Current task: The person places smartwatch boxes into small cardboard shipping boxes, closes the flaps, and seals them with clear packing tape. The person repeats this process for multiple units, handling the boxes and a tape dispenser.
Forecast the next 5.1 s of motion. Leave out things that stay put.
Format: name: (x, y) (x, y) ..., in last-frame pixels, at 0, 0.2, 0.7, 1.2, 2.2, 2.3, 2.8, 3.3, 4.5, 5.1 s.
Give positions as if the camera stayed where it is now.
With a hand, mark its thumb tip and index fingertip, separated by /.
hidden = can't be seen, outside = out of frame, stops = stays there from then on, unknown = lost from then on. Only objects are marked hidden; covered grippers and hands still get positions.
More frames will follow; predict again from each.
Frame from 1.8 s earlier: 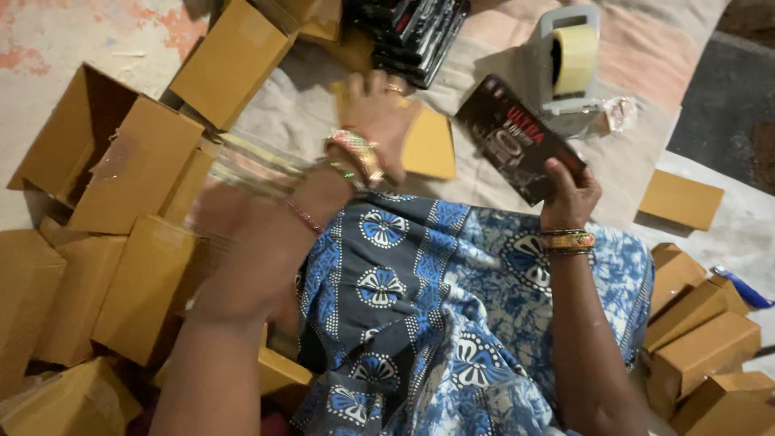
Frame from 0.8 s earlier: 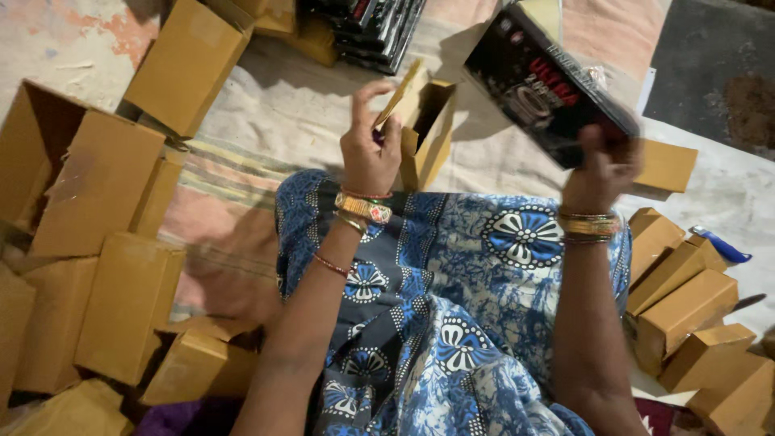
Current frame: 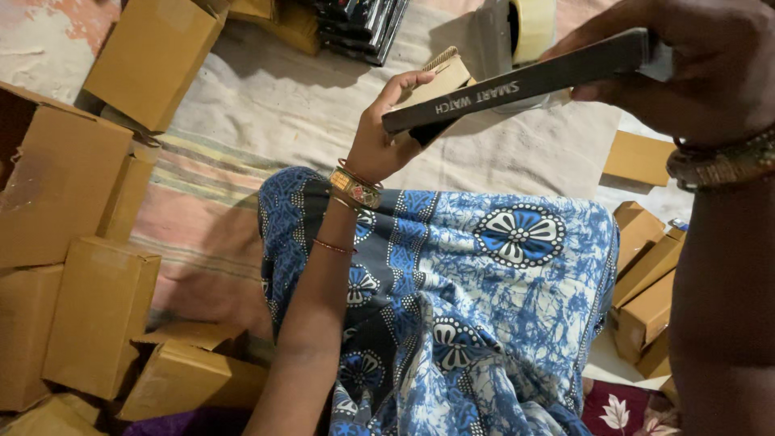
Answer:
small brown cardboard shipping box: (438, 87) (428, 93) (432, 95) (423, 112) (425, 119) (425, 120) (426, 112) (425, 108) (435, 100) (436, 99)
black smartwatch box: (518, 85) (495, 89) (436, 103) (426, 111) hidden hidden (429, 107) (429, 97) (439, 92) (438, 95)
left hand: (443, 128)/(431, 75) (432, 125)/(424, 78) (404, 107)/(408, 72) (374, 123)/(389, 89) (406, 114)/(411, 90) (407, 111)/(408, 84) (405, 87)/(399, 64) (418, 59)/(414, 54) (435, 51)/(417, 52) (447, 50)/(439, 49)
right hand: (573, 86)/(571, 46) (542, 85)/(534, 50) (459, 105)/(448, 76) (467, 78)/(458, 73) (450, 92)/(450, 74) (450, 94)/(449, 74) (451, 98)/(462, 57) (453, 65)/(464, 63) (550, 110)/(554, 113) (571, 96)/(581, 85)

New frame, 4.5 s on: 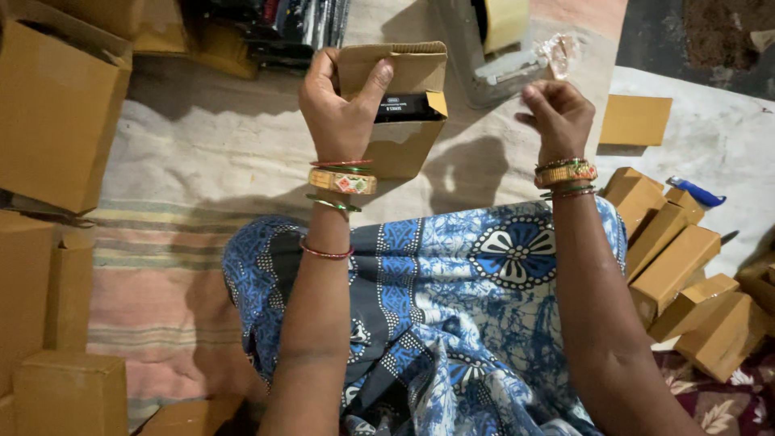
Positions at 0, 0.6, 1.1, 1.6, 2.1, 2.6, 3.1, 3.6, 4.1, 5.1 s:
small brown cardboard shipping box: (397, 119) (399, 121) (395, 126) (394, 124) (391, 126) (394, 129) (394, 127) (392, 127) (395, 134) (393, 135)
black smartwatch box: (401, 108) (400, 116) (400, 120) (397, 118) (397, 119) (397, 124) (398, 119) (394, 112) hidden hidden
left hand: (387, 60)/(364, 63) (401, 61)/(391, 59) (396, 61)/(394, 62) (392, 63)/(380, 66) (399, 86)/(381, 47) (390, 69)/(384, 68) (395, 80)/(388, 65) (333, 66)/(343, 42) (348, 121)/(363, 104) (372, 113)/(367, 102)
right hand: (531, 91)/(536, 92) (558, 88)/(569, 74) (419, 67)/(432, 56) (453, 55)/(502, 18) (410, 66)/(415, 52) (416, 47)/(417, 66) (416, 74)/(414, 67) (434, 93)/(425, 61) (449, 108)/(434, 90) (426, 108)/(429, 100)

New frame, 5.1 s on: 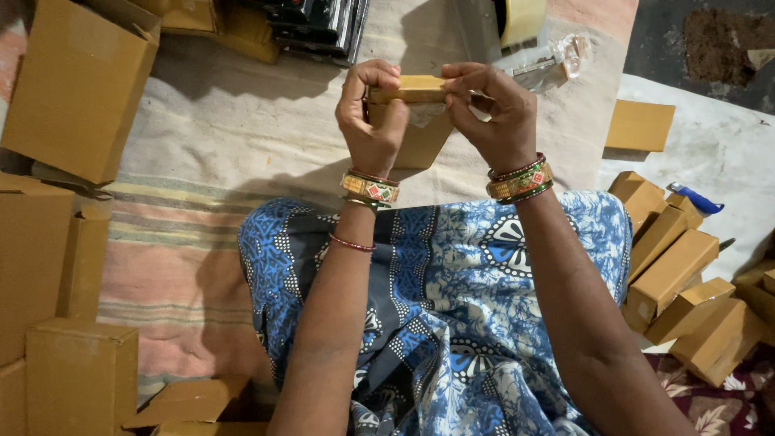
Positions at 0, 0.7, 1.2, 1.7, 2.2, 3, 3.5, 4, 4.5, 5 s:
small brown cardboard shipping box: (415, 121) (420, 118) (427, 121) (428, 118) (431, 119) (409, 118) (417, 120) (407, 126) (406, 123) (404, 142)
left hand: (395, 98)/(392, 85) (411, 89)/(411, 78) (417, 98)/(409, 94) (422, 97)/(409, 95) (425, 117)/(416, 89) (413, 117)/(410, 81) (389, 83)/(391, 58) (380, 96)/(372, 78) (322, 148)/(338, 132) (329, 146)/(348, 146)
right hand: (450, 96)/(454, 87) (446, 122)/(452, 103) (514, 81)/(526, 52) (570, 52)/(564, 48) (554, 81)/(553, 80) (419, 91)/(430, 88) (423, 109)/(456, 75) (412, 115)/(400, 106) (470, 85)/(472, 69) (472, 145)/(477, 118)

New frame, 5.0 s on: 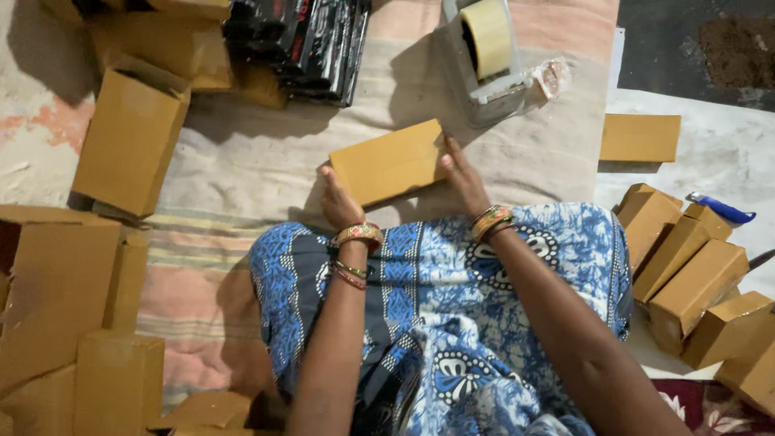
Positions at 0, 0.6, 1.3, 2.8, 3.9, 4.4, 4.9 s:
small brown cardboard shipping box: (389, 162) (389, 150) (389, 154) (401, 151) (561, 218) (667, 263) (667, 263)
left hand: (324, 168)/(344, 170) (316, 156)/(317, 155) (308, 160)/(319, 160) (320, 157)/(341, 161) (290, 150)/(301, 146) (274, 129)/(280, 132) (276, 126)/(284, 123)
right hand: (448, 161)/(454, 139) (436, 156)/(456, 116) (387, 190)/(409, 140) (358, 175)/(368, 130) unknown

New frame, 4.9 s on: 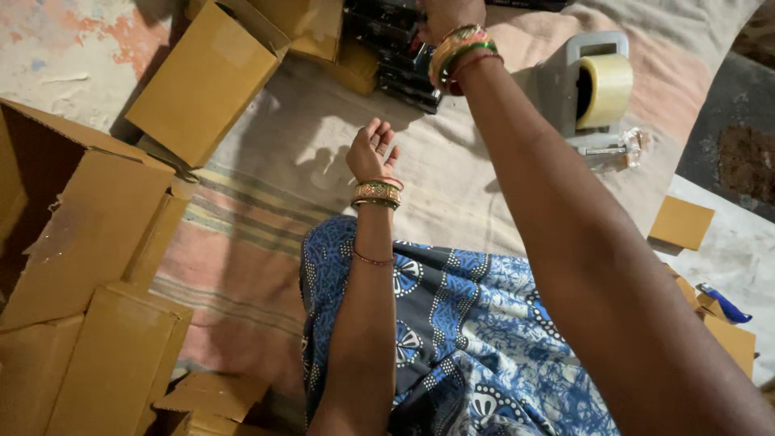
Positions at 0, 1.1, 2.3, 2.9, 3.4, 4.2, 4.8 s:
black smartwatch box: (406, 15) (506, 149) (489, 151) (521, 141) (529, 144) (498, 143) (472, 155)
white tray with smartwatch: hidden hidden (471, 160) (444, 120) (376, 85) (428, 134) (458, 163)
left hand: (369, 123)/(375, 121) (468, 165)/(471, 158) (458, 167)/(456, 159) (427, 123)/(425, 139) (378, 116)/(364, 101) (467, 138)/(477, 145) (447, 139)/(468, 138)
right hand: (422, 1)/(424, 4) (492, 198)/(524, 157) (506, 198)/(508, 164) (566, 173)/(523, 159) (572, 173)/(529, 157) (488, 211)/(514, 158) (487, 214)/(491, 168)

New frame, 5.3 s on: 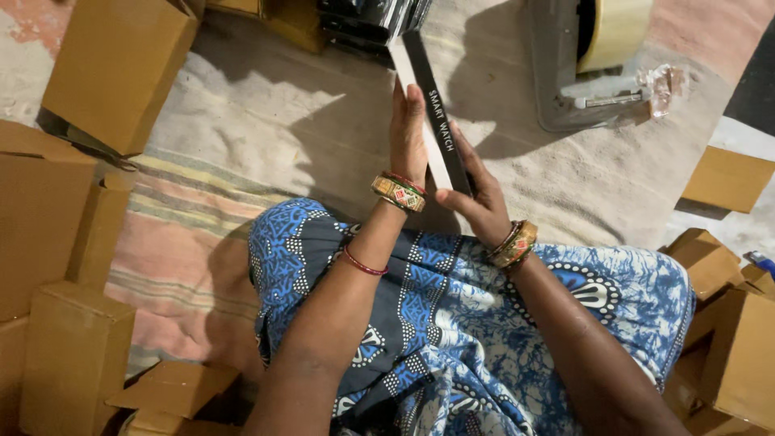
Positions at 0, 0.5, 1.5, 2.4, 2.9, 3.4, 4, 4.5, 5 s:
black smartwatch box: (438, 119) (438, 119) (467, 93) (413, 112) (452, 103) (466, 123) (606, 118) (636, 58) outside
white tray with smartwatch: (424, 127) (425, 136) (455, 116) hidden hidden hidden hidden hidden hidden
small brown cardboard shipping box: (119, 68) (119, 68) (119, 68) (119, 68) (119, 68) (114, 38) (414, 96) (442, 94) (432, 94)
left hand: (412, 92)/(409, 68) (424, 90)/(399, 61) (440, 103)/(427, 64) (377, 73)/(382, 62) (193, 62)/(210, 48) (165, 1)/outside (397, 99)/(371, 45) (418, 27)/(398, 10) (386, 17)/(376, 8)
right hand: (439, 191)/(454, 127) (430, 197)/(451, 132) (478, 156)/(479, 117) (466, 182)/(461, 130) (497, 145)/(510, 117) (509, 154)/(524, 127) (685, 195)/(752, 155) (728, 149)/outside (697, 46)/outside

